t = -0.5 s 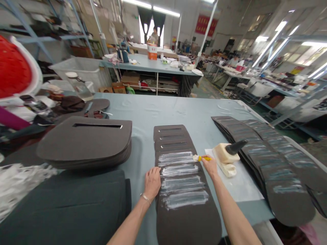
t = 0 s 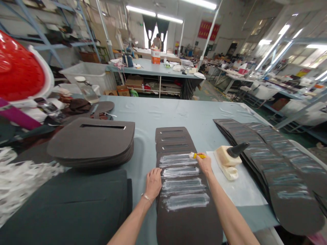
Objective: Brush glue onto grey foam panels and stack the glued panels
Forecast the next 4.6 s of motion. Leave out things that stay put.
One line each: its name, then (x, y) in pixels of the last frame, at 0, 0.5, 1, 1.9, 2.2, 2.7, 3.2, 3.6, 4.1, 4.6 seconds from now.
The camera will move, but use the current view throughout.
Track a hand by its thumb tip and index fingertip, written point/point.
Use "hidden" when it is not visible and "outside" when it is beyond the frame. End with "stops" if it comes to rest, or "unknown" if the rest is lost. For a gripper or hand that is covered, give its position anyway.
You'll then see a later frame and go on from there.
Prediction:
yellow-handled glue brush: (198, 156) (186, 166) (204, 171) (214, 178) (259, 187) (247, 179) (194, 151) (178, 142) (169, 144) (166, 137)
left hand: (159, 175)/(163, 171) (156, 177)/(160, 173) (160, 184)/(163, 180) (160, 187)/(163, 184) (156, 184)/(154, 184) (158, 182)/(157, 187) (160, 159)/(160, 157) (160, 153)/(162, 151) (160, 152)/(162, 151) (159, 146)/(162, 143)
right hand: (199, 156)/(197, 156) (186, 167)/(185, 166) (203, 170)/(202, 170) (216, 178)/(215, 177) (259, 187)/(254, 190) (250, 180)/(248, 180) (196, 151)/(195, 151) (180, 142)/(180, 142) (172, 143)/(170, 143) (169, 136)/(168, 137)

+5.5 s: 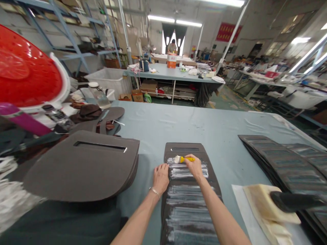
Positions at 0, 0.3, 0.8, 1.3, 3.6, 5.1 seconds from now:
yellow-handled glue brush: (184, 159) (207, 158) (208, 158) (199, 154) outside (187, 140)
left hand: (165, 173)/(170, 166) (165, 173)/(170, 166) (166, 170)/(170, 165) (166, 164)/(169, 162) (157, 177)/(155, 184) (166, 152)/(170, 147)
right hand: (188, 160)/(187, 159) (209, 159)/(206, 158) (207, 157)/(205, 157) (199, 153)/(198, 152) outside (189, 139)/(188, 140)

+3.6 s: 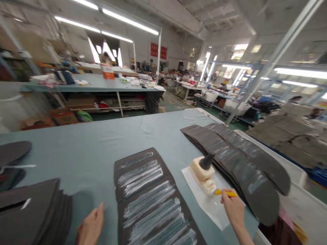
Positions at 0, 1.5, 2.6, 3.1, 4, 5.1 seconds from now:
yellow-handled glue brush: (222, 193) (136, 149) (118, 154) (125, 156) (150, 148) (125, 158)
left hand: (104, 206)/(102, 216) (113, 171)/(117, 165) (113, 172)/(117, 165) (112, 176)/(116, 169) (113, 179)/(117, 171) (113, 179)/(119, 173)
right hand: (223, 191)/(222, 192) (137, 147)/(137, 148) (122, 151)/(122, 152) (126, 155)/(127, 156) (148, 148)/(148, 149) (126, 157)/(125, 158)

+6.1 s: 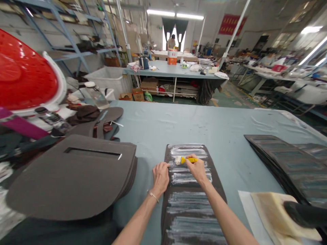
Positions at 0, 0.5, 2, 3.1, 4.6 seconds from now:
yellow-handled glue brush: (186, 160) (205, 163) (218, 173) (227, 198) outside
left hand: (166, 169)/(171, 166) (167, 176)/(172, 170) (171, 183)/(174, 177) (170, 204)/(174, 196) (155, 219)/(156, 215)
right hand: (189, 160)/(188, 160) (205, 163)/(203, 163) (222, 175)/(219, 174) (224, 199)/(221, 196) outside

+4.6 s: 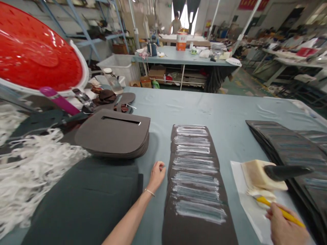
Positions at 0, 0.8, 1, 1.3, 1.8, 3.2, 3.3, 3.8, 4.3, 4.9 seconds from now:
yellow-handled glue brush: (273, 206) (212, 156) (216, 156) (186, 153) (212, 159) (216, 171) (228, 174) (185, 182) (227, 189) (233, 214)
left hand: (164, 168)/(164, 166) (172, 163)/(177, 159) (172, 163)/(177, 159) (173, 163)/(177, 159) (170, 162)/(174, 158) (171, 176)/(176, 172) (171, 175)/(176, 172) (171, 189)/(175, 184) (170, 189)/(174, 186) (171, 206)/(174, 201)
right hand: (263, 199)/(264, 198) (213, 156)/(213, 156) (216, 155)/(215, 155) (190, 153)/(189, 152) (213, 159)/(212, 159) (216, 171)/(216, 171) (227, 173)/(227, 173) (189, 183)/(187, 182) (229, 191)/(228, 189) (233, 214)/(231, 211)

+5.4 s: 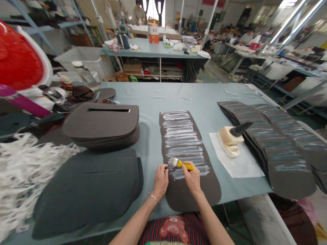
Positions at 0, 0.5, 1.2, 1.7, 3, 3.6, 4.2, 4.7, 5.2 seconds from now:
yellow-handled glue brush: (182, 165) (212, 164) (181, 135) (201, 126) (207, 134) (207, 135) (205, 135) (208, 134) (207, 129)
left hand: (166, 171)/(168, 168) (168, 177)/(172, 175) (169, 145)/(172, 142) (167, 136)/(169, 137) unknown
right hand: (185, 165)/(183, 164) (209, 163)/(208, 164) (181, 134)/(181, 135) (202, 125)/(201, 127) (201, 140)/(202, 135) (202, 142)/(202, 139) (201, 143)/(201, 140) (206, 142)/(203, 138) (205, 143)/(202, 137)

